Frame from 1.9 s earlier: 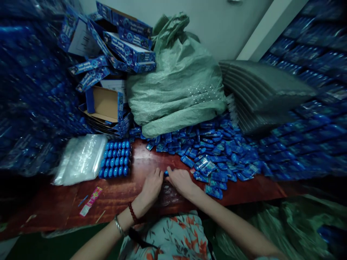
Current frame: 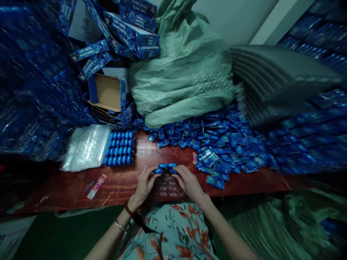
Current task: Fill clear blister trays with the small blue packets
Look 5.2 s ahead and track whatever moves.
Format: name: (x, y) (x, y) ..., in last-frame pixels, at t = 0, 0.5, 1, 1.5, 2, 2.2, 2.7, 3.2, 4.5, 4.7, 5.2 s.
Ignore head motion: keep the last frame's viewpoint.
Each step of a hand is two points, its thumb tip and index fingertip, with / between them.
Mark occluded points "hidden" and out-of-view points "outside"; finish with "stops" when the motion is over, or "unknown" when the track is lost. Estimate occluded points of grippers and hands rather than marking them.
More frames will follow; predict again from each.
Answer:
small blue packet: hidden hidden hidden (151, 138) (141, 172) (156, 181) (161, 179) (161, 174) stops
small blue packet: hidden hidden hidden (169, 141) (193, 177) (171, 181) (173, 180) (170, 174) stops
small blue packet: hidden hidden hidden hidden hidden hidden hidden hidden (179, 146) (186, 165) (175, 178)
left hand: (158, 173)/(159, 168) (160, 177)/(165, 173) (156, 177)/(164, 170) (163, 143)/(163, 143) (141, 175)/(139, 167) (150, 185)/(154, 181) (157, 187)/(166, 180) (155, 180)/(161, 169) (155, 185)/(159, 176) (153, 187)/(161, 180) (154, 187)/(165, 182)
right hand: (175, 174)/(171, 169) (175, 177)/(169, 174) (176, 176)/(168, 168) (172, 138)/(168, 138) (194, 178)/(190, 171) (179, 188)/(174, 181) (176, 186)/(169, 183) (173, 183)/(167, 171) (182, 150)/(178, 145) (191, 173)/(188, 167) (171, 187)/(165, 179)

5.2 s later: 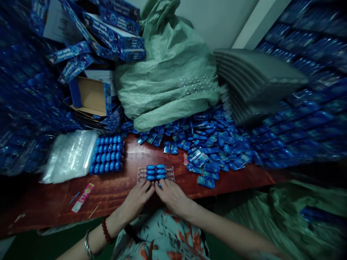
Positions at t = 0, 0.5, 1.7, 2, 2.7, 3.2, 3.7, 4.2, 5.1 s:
clear blister tray: (156, 181) (158, 182) (148, 183) (149, 181) (153, 187) (160, 182) (156, 185) stops
small blue packet: (151, 183) (148, 191) stops
small blue packet: hidden hidden hidden hidden hidden hidden hidden (133, 153) (148, 190)
small blue packet: hidden hidden hidden hidden hidden hidden hidden (159, 145) (172, 186)
left hand: (146, 193)/(157, 186) (145, 187)/(142, 173) (141, 187)/(131, 170) (149, 193)/(134, 168) (149, 193)/(148, 171) (156, 185)/(150, 160) (142, 158)/(144, 156) (142, 158)/(141, 156) (146, 193)/(144, 188)
right hand: (162, 192)/(156, 183) (192, 182)/(208, 170) (158, 156)/(155, 142) (172, 163)/(172, 149) (165, 162)/(160, 149) (161, 155)/(153, 144) (168, 150)/(164, 150) (160, 148)/(153, 143) (175, 189)/(174, 182)

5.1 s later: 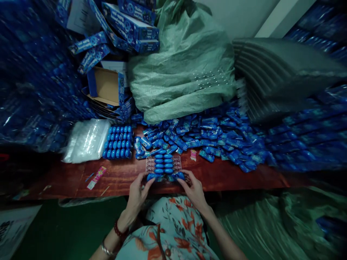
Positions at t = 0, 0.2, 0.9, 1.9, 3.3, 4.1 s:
small blue packet: (177, 176) (174, 177) (170, 180) stops
small blue packet: hidden hidden hidden (144, 153) (157, 188) (159, 187)
small blue packet: hidden hidden hidden (171, 149) (193, 166) (169, 188)
left hand: (152, 180)/(150, 175) (151, 179)/(152, 174) (154, 186)/(164, 179) (147, 155)/(147, 147) (151, 194)/(158, 184) (152, 195)/(164, 186)
right hand: (180, 180)/(179, 173) (180, 180)/(177, 174) (170, 187)/(165, 179) (168, 151)/(173, 145) (197, 166)/(197, 159) (171, 192)/(165, 188)

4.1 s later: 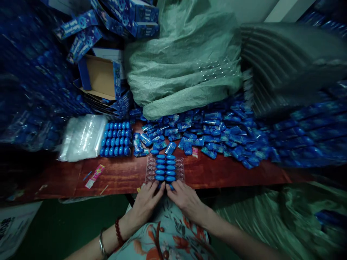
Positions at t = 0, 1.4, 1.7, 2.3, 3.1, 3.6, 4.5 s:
small blue packet: hidden (144, 161) (145, 164) (145, 162) (145, 161) (137, 166) (151, 152)
small blue packet: hidden (186, 163) (184, 163) (185, 158) (179, 159) (178, 158) (178, 156)
left hand: (153, 193)/(165, 184) (144, 165)/(146, 158) (142, 170)/(142, 162) (143, 168)/(144, 160) (141, 179)/(148, 172) (142, 173)/(141, 165) (146, 159)/(156, 154)
right hand: (173, 190)/(166, 186) (190, 160)/(188, 157) (187, 170)/(186, 160) (191, 159)/(188, 157) (187, 163)/(178, 158) (187, 160)/(178, 156) (179, 160)/(176, 160)

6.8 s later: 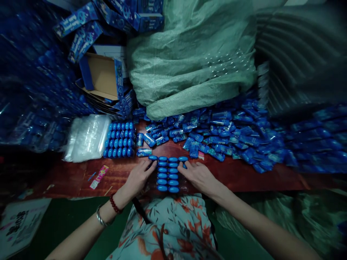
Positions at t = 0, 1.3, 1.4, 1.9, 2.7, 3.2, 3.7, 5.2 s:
small blue packet: hidden (145, 182) (148, 178) (152, 175) (151, 171) stops
small blue packet: hidden hidden hidden hidden (145, 136) (132, 179) (153, 176) (150, 179)
small blue packet: hidden hidden hidden hidden (187, 147) (206, 173) (185, 178) (185, 180)
left hand: (149, 172)/(158, 163) (140, 187)/(141, 179) (144, 184)/(147, 176) (153, 182)/(160, 176) (152, 144)/(152, 134) (131, 183)/(130, 177) (151, 180)/(158, 175) (140, 187)/(138, 183)
right hand: (187, 170)/(178, 165) (194, 177)/(188, 169) (194, 178)/(182, 172) (188, 175)/(178, 170) (182, 150)/(187, 139) (209, 171)/(208, 164) (194, 183)/(183, 179) (203, 186)/(199, 177)

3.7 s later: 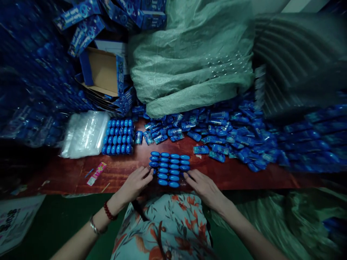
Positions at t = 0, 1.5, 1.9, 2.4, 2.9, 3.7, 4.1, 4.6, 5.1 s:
small blue packet: hidden (142, 182) (151, 181) stops
small blue packet: hidden (199, 181) (188, 182) (185, 180) stops
small blue packet: hidden hidden hidden hidden hidden (131, 185) (149, 181) (150, 180) hidden
small blue packet: hidden hidden hidden hidden (187, 141) (185, 182) (185, 181) (184, 181) hidden
left hand: (150, 177)/(157, 172) (139, 183)/(137, 179) (147, 183)/(155, 179) (139, 160)/(146, 152) (180, 144)/(179, 142) (127, 187)/(129, 182) (144, 187)/(149, 179) (146, 189)/(155, 183) (148, 187)/(156, 183)
right hand: (192, 180)/(181, 176) (201, 183)/(197, 175) (191, 182)/(183, 177) (197, 169)/(191, 160) (192, 145)/(186, 140) (194, 190)/(182, 181) (192, 187)/(180, 178) (190, 186)/(179, 180) (186, 185)/(179, 180)

